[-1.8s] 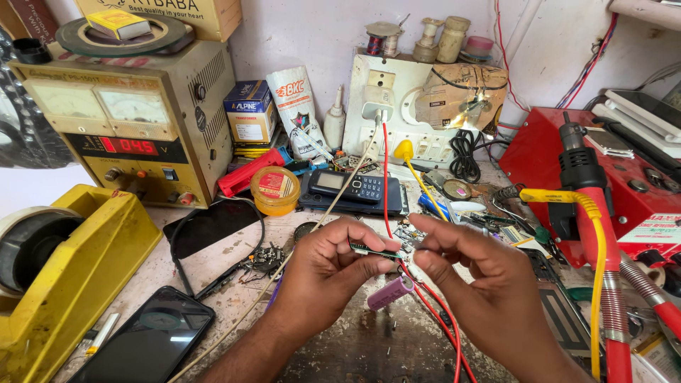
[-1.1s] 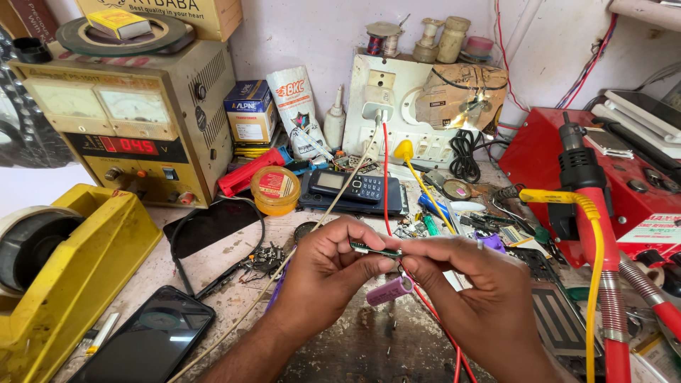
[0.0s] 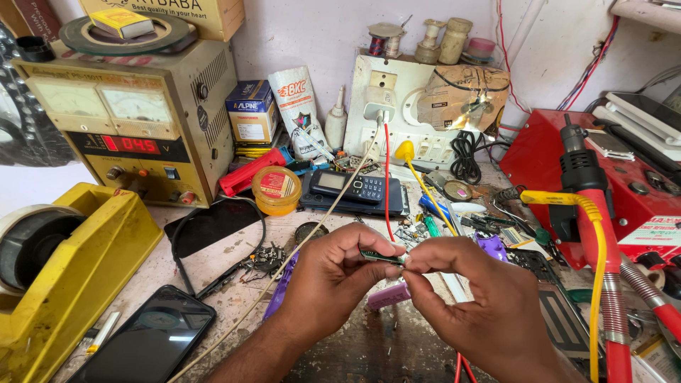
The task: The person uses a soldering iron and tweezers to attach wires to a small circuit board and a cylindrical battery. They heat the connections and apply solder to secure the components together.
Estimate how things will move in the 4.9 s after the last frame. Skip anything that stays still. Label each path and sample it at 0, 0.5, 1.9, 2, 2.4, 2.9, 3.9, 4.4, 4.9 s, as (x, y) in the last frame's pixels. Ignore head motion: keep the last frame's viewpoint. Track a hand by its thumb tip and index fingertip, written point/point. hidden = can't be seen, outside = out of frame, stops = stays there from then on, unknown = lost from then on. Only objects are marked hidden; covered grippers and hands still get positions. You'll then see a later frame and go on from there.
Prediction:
small green circuit board: (383, 257) (378, 253) (371, 243) (371, 243) (375, 248) (377, 251) stops
left hand: (390, 270)/(391, 255) (384, 264)/(379, 250) (379, 256)/(372, 236) (381, 256)/(373, 236) (381, 262)/(377, 241) (384, 262)/(379, 246) (387, 267)/(384, 257) stops
right hand: (410, 277)/(419, 254) (423, 267)/(429, 248) (415, 273)/(419, 252) (415, 271)/(422, 249) (407, 275)/(409, 259) (401, 274)/(410, 260) (400, 270)/(413, 260) (397, 274)/(407, 263) (400, 269)/(412, 257)

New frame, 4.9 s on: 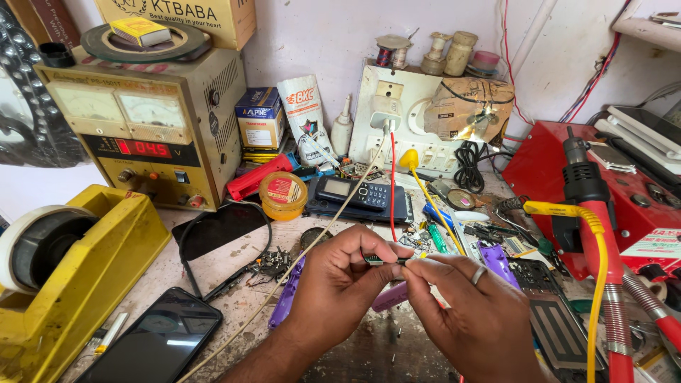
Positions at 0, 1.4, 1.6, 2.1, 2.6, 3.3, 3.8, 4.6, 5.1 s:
pink cylindrical battery: (389, 298) (393, 296) (395, 297) (392, 300) (391, 305) (370, 312) (358, 276) (388, 281) (353, 275)
small green circuit board: (385, 262) (386, 258) (386, 259) (385, 264) (386, 255) (354, 251) (347, 234) (354, 243) (325, 221)
black phone frame: (553, 322) (553, 322) (553, 322) (553, 322) (553, 322) (553, 322) (553, 322) (553, 322) (530, 304)
left hand: (394, 270)/(390, 260) (393, 270)/(391, 255) (394, 271)/(393, 258) (396, 270)/(395, 264) (395, 271)/(395, 246) (374, 246)/(370, 237) (359, 244)/(348, 229) (371, 252)/(364, 240) (331, 222)/(327, 214)
right hand: (408, 275)/(420, 263) (419, 279)/(420, 263) (416, 282)/(416, 265) (410, 275)/(422, 262) (448, 251)/(448, 243) (509, 239)/(539, 237) (497, 256)/(556, 224) (514, 289)/(530, 275) (524, 311)/(546, 267)

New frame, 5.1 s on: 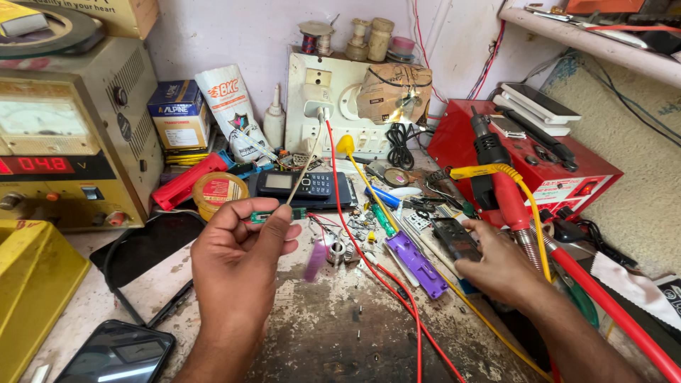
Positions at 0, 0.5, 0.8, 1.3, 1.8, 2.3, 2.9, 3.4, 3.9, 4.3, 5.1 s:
pink cylindrical battery: (315, 262) (341, 339) (329, 336) (329, 336) (329, 336) (329, 336) hidden hidden (329, 329) (333, 315) (312, 325)
small green circuit board: (277, 215) (330, 275) (330, 280) (307, 276) stops
yellow soldering iron: (471, 171) (470, 174) (474, 168) (514, 189) (526, 191) (531, 191) (543, 205) (526, 224) (486, 264) (480, 260) (490, 244)
round metal solder tin: (267, 238) (267, 238) (267, 238) (267, 238) (273, 231) (282, 231) (372, 302) (392, 311) (387, 316) stops
left hand: (283, 215)/(277, 207) (338, 275)/(332, 271) (335, 284)/(319, 278) (287, 249)/(275, 261) (297, 247)/(257, 241) (305, 239)/(258, 224) (387, 348)/(366, 276) (409, 366)/(381, 276) (333, 301)/(302, 305) (338, 337)/(324, 310) (300, 319)/(305, 296)
right hand: (462, 266)/(474, 225) (454, 185)/(471, 171) (464, 169)/(475, 167) (508, 176)/(500, 176) (517, 179)/(506, 180) (522, 181)/(509, 181) (550, 190)/(518, 200) (525, 209)/(505, 216) (472, 259)/(459, 261) (472, 262)/(460, 265) (503, 236)/(486, 242)

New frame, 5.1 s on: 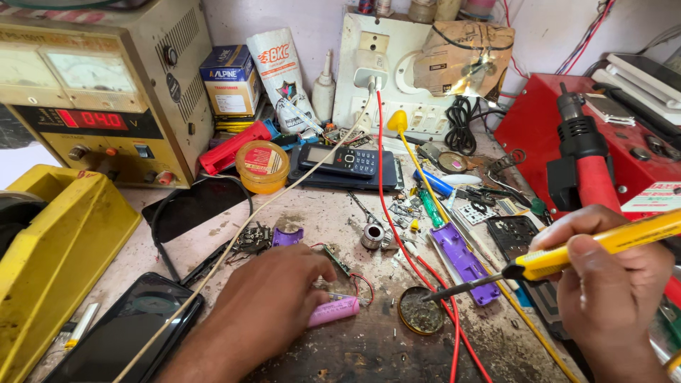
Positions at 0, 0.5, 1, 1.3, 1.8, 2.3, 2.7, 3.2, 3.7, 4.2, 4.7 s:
pink cylindrical battery: (332, 311) (343, 302) (337, 300) (344, 280) (346, 292) (354, 252) (362, 249) (363, 251) (371, 258) (370, 254) (363, 246)
yellow soldering iron: (564, 256) (567, 251) (578, 231) (500, 252) (389, 256) (421, 254) (428, 266) (446, 243) (444, 239) (452, 230) (649, 223)
left hand: (323, 301)/(330, 277) (347, 318)/(323, 303) (344, 304)/(341, 292) (351, 275)/(358, 256) (350, 279)/(358, 223) (341, 232)/(351, 228) (364, 261)/(366, 245) (366, 272)/(362, 248) (374, 282)/(377, 248) (374, 274)/(387, 251) (363, 261)/(374, 248)
right hand: (578, 243)/(553, 247) (595, 235)/(564, 248) (634, 221)/(587, 227) (476, 257)/(473, 229) (362, 285)/(367, 258) (378, 277)/(401, 245) (375, 281)/(405, 258) (396, 267)/(425, 230) (391, 272)/(427, 224) (405, 259)/(435, 206) outside/(653, 227)

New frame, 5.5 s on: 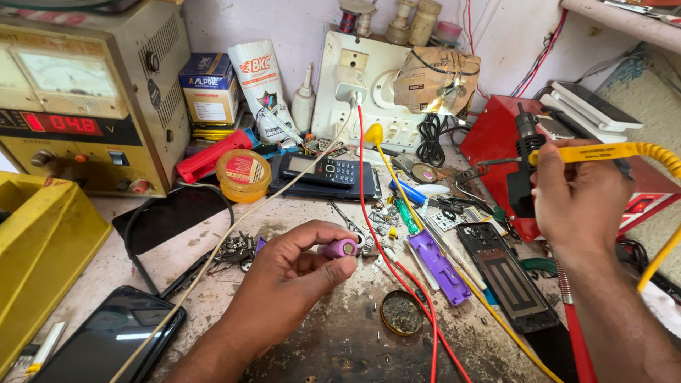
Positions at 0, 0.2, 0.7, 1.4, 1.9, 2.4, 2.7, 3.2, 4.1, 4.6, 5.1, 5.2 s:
pink cylindrical battery: (338, 249) (337, 246) (330, 240) (347, 258) (351, 257) (352, 267) stops
yellow soldering iron: (569, 154) (548, 157) (513, 184) stops
green-handled screwdriver: (405, 216) (405, 216) (405, 216) (405, 222) (433, 173) (430, 248) (423, 250) (415, 258) stops
left hand: (350, 267)/(353, 245) (347, 262)/(351, 244) (340, 257)/(344, 235) (354, 263)/(365, 258) (359, 269)/(370, 259) (359, 276)/(371, 257) (359, 276)/(367, 268) (357, 276)/(364, 268) (355, 275)/(364, 264) stops
right hand: (547, 154)/(548, 157) (525, 157)/(529, 159) (452, 249)/(466, 240) (421, 238)/(422, 232) (433, 185)/(430, 176) (396, 260)/(405, 249) (390, 267)/(398, 252) (383, 272)/(390, 261) (378, 269)/(390, 259) stops

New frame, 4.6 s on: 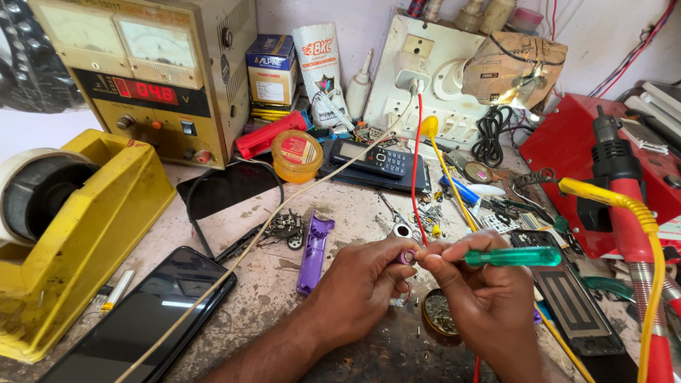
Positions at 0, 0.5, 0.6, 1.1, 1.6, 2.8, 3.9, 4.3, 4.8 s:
pink cylindrical battery: (404, 257) (405, 257) (406, 257) (390, 227) (376, 214) (408, 249) stops
small green circuit board: hidden hidden hidden (416, 277) (364, 275) (402, 310) stops
green-handled screwdriver: (503, 257) (503, 254) (502, 255) (585, 223) (556, 228) (521, 242) (500, 248) stops
left hand: (407, 266)/(420, 257) (403, 267)/(418, 256) (404, 266)/(420, 254) (389, 211)/(407, 210) (349, 186)/(382, 186) (408, 260)/(422, 244) stops
right hand: (433, 261)/(445, 252) (432, 260)/(443, 255) (432, 261)/(443, 256) (495, 215)/(501, 214) (468, 235)/(473, 231) (438, 252)/(448, 245) (429, 251)/(436, 247) stops

